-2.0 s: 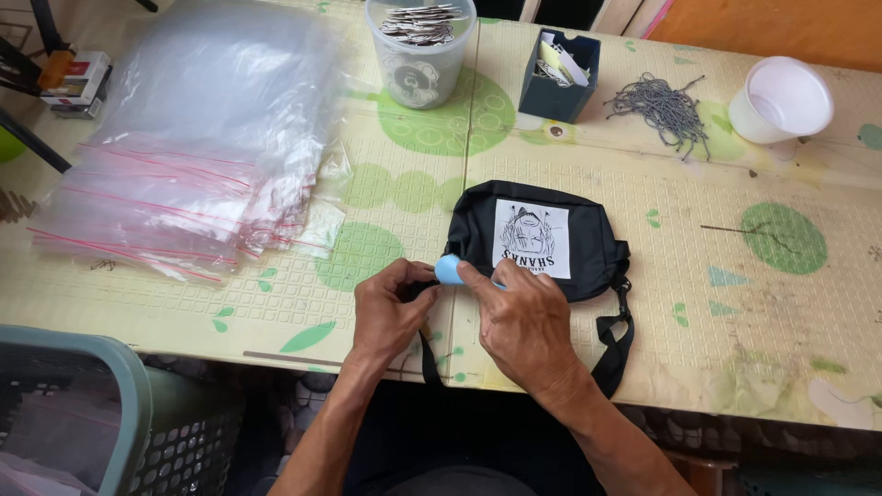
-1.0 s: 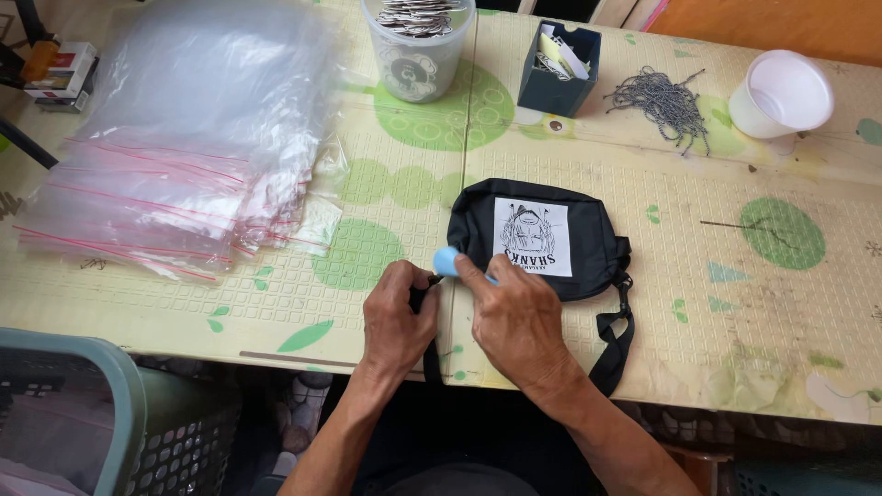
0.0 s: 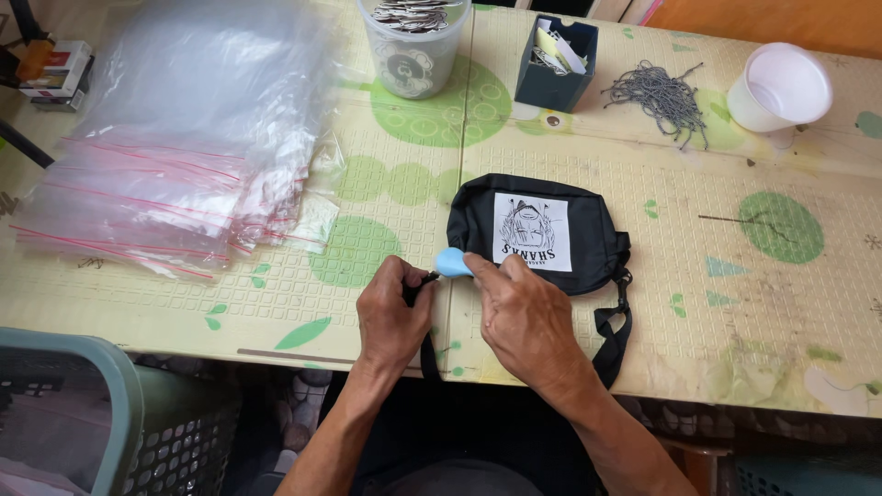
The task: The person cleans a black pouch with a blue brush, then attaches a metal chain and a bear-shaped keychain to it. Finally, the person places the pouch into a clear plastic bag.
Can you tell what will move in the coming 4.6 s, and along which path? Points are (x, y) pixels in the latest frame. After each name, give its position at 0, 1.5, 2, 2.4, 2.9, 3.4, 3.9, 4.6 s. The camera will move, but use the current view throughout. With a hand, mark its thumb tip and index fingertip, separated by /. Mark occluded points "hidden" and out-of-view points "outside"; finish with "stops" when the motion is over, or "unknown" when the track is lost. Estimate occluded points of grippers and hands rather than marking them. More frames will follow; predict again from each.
light blue brush: (473, 269) (468, 273) (482, 254) (484, 249) (456, 273) (459, 272) (454, 280) (568, 309)
left hand: (431, 283)/(414, 285) (413, 260)/(416, 256) (414, 261)/(418, 258) (417, 268)/(418, 264) (411, 269)/(417, 261) (414, 268)/(420, 262) (411, 267)/(418, 262) (423, 265)/(413, 245)
right hand: (482, 282)/(465, 263) (477, 289)/(460, 264) (488, 270)/(477, 246) (492, 263)/(482, 240) (462, 289)/(447, 267) (471, 285)/(447, 262) (464, 295)/(444, 277) (566, 323)/(564, 289)

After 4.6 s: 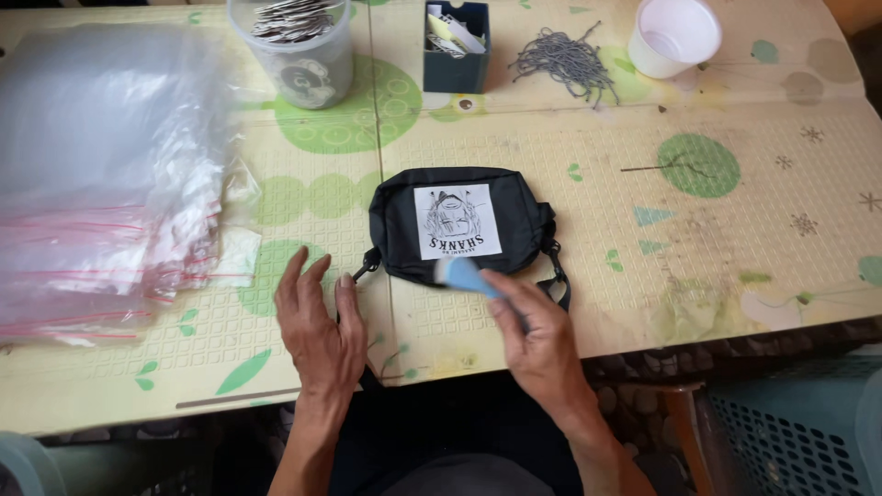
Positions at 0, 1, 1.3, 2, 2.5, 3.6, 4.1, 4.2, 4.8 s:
light blue brush: (493, 291) (609, 268) (566, 260) (611, 238) (586, 239) (617, 266) (559, 260) (559, 264) (556, 256)
left hand: (343, 278)/(329, 260) (530, 252)/(546, 236) (525, 235)/(545, 228) (523, 239)/(548, 233) (534, 245)/(537, 243) (512, 253)/(519, 241) (519, 243)/(529, 235) stops
right hand: (494, 305)/(487, 272) (611, 269)/(613, 245) (572, 268)/(560, 257) (610, 242)/(611, 229) (538, 250)/(565, 248) (613, 270)/(613, 249) (555, 264)/(553, 244) (557, 268)/(555, 248) (555, 259)/(556, 237)

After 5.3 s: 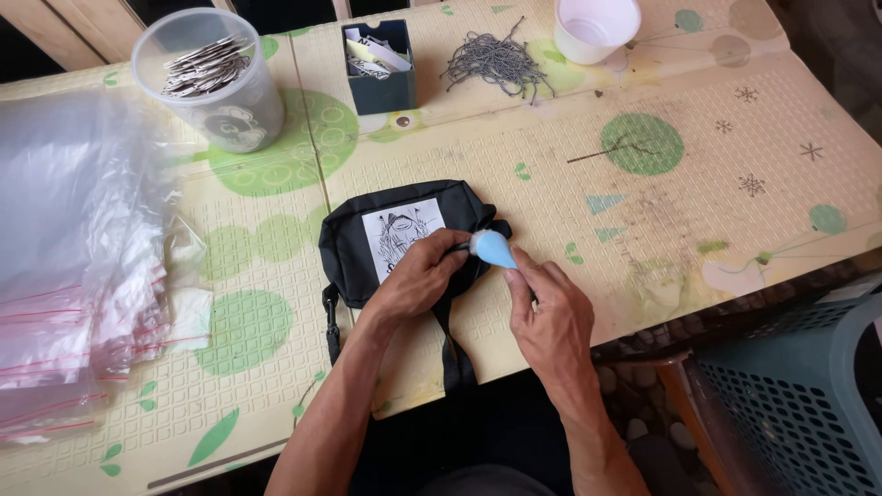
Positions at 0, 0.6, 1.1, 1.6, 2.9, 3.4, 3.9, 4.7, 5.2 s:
light blue brush: (513, 267) (521, 275) (498, 270) (518, 277) (556, 279) (540, 288) (539, 303) (569, 298) (517, 302)
left hand: (465, 253)/(476, 245) (463, 254)/(469, 227) (462, 263)/(463, 246) (468, 262)/(465, 248) (508, 309)/(509, 317) (508, 308)/(506, 320) (502, 314)/(486, 298) (476, 271)/(482, 261) (467, 271)/(482, 265)
right hand: (510, 272)/(508, 250) (520, 283)/(516, 255) (498, 278)/(493, 255) (511, 281)/(511, 257) (560, 286)/(548, 274) (547, 298)/(538, 293) (541, 306)/(530, 301) (568, 309)/(557, 286) (518, 308)/(504, 291)

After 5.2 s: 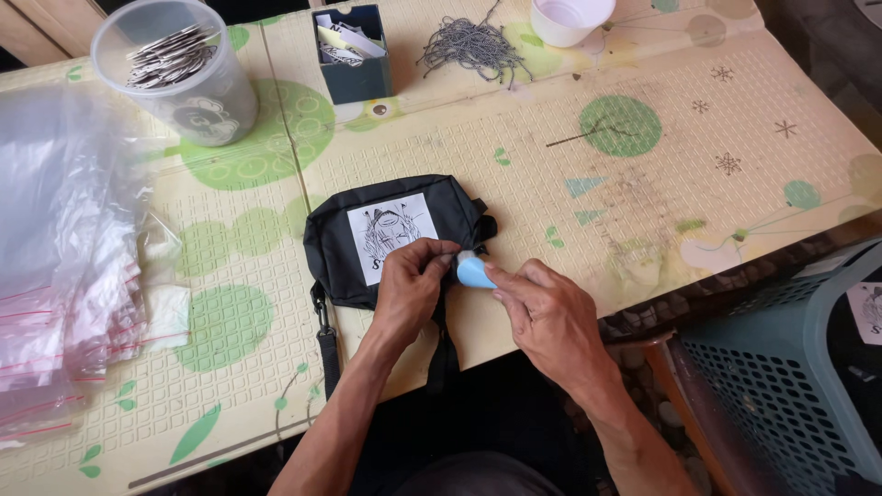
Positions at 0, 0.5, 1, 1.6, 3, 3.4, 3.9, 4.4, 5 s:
light blue brush: (495, 285) (565, 247) (482, 304) (535, 283) (449, 283) (385, 306) (480, 259) (402, 307) (550, 267)
left hand: (446, 257)/(461, 251) (475, 271)/(488, 261) (417, 284)/(418, 273) (410, 276)/(408, 273) (393, 234)/(384, 241) (405, 250)/(403, 249) (415, 257)/(413, 257) (412, 249)/(404, 253) (449, 273)/(425, 258)
right hand: (496, 291)/(482, 275) (562, 255)/(559, 229) (480, 314)/(474, 286) (533, 290)/(530, 267) (451, 295)/(450, 275) (388, 318)/(383, 294) (485, 296)/(466, 276) (411, 326)/(398, 308) (541, 281)/(549, 244)

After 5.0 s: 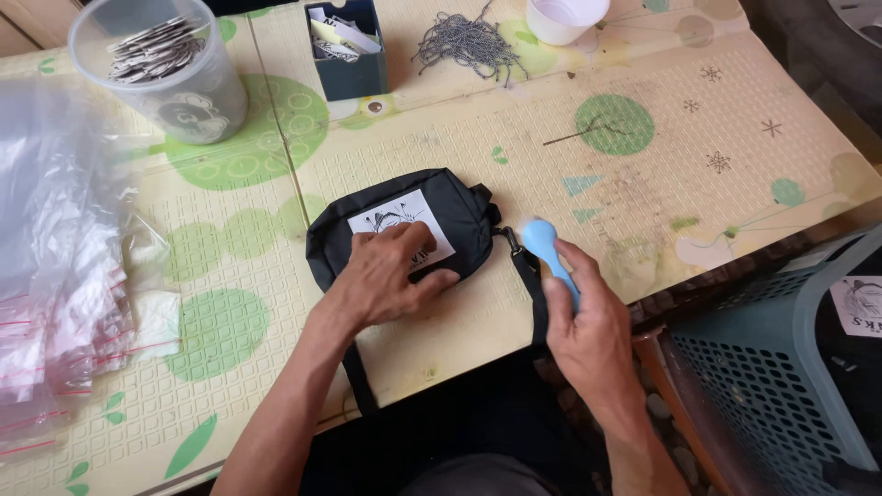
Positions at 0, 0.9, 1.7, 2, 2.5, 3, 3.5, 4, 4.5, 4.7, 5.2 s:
light blue brush: (558, 267) (501, 231) (497, 225) (504, 261) (450, 268) (440, 268) (331, 319) (323, 309) (357, 307) (369, 337) (325, 315)
left hand: (454, 273)/(428, 258) (454, 208)/(446, 221) (445, 209)/(445, 220) (460, 208)/(459, 225) (361, 326)/(337, 273) (305, 286)/(325, 269) (314, 287)/(326, 267) (312, 285)/(325, 270) (309, 289)/(321, 273) (305, 297)/(312, 278) (311, 327)/(289, 289)
right hand: (550, 281)/(557, 244) (503, 245)/(493, 216) (501, 240)/(490, 210) (507, 272)/(495, 238) (457, 280)/(441, 254) (453, 281)/(435, 259) (360, 329)/(332, 309) (359, 335)/(322, 311) (366, 316)/(344, 302) (374, 337)/(340, 325) (341, 330)/(308, 308)

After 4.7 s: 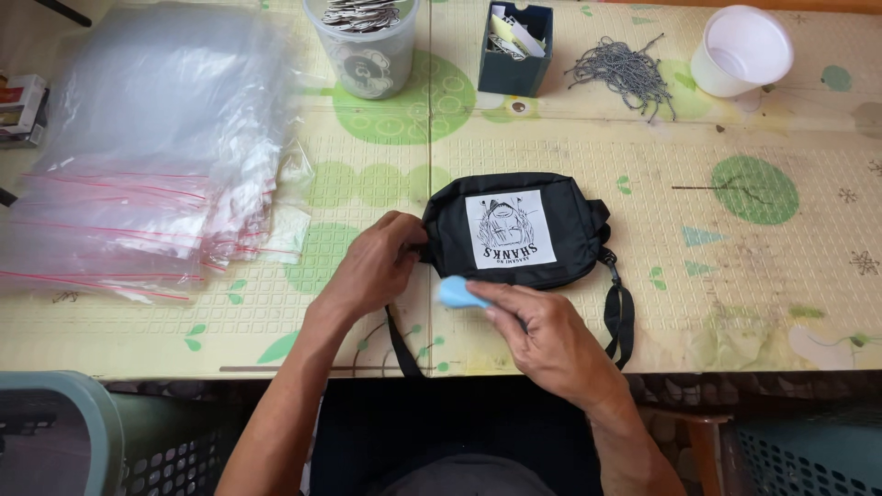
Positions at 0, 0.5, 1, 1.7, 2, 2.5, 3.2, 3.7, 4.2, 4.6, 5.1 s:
light blue brush: (485, 303) (440, 274) (651, 222) (667, 232) stops
left hand: (415, 256)/(427, 241) (415, 283)/(408, 243) (466, 292)/(442, 232) (461, 234)/(437, 252) (462, 227)/(444, 241) (453, 226)/(435, 243) (454, 228)/(437, 243) (446, 216)/(437, 234) (446, 231)/(443, 231) (531, 282)/(516, 253) (526, 249)/(522, 247)
right hand: (485, 307)/(456, 286) (446, 293)/(424, 264) (649, 229)/(654, 214) (560, 261)/(563, 250) (458, 273)/(464, 270) (439, 252)/(445, 259) (452, 257)/(464, 257) (439, 253)/(450, 255) (487, 290)/(507, 293) (586, 327)/(627, 312) (523, 278)/(541, 265)

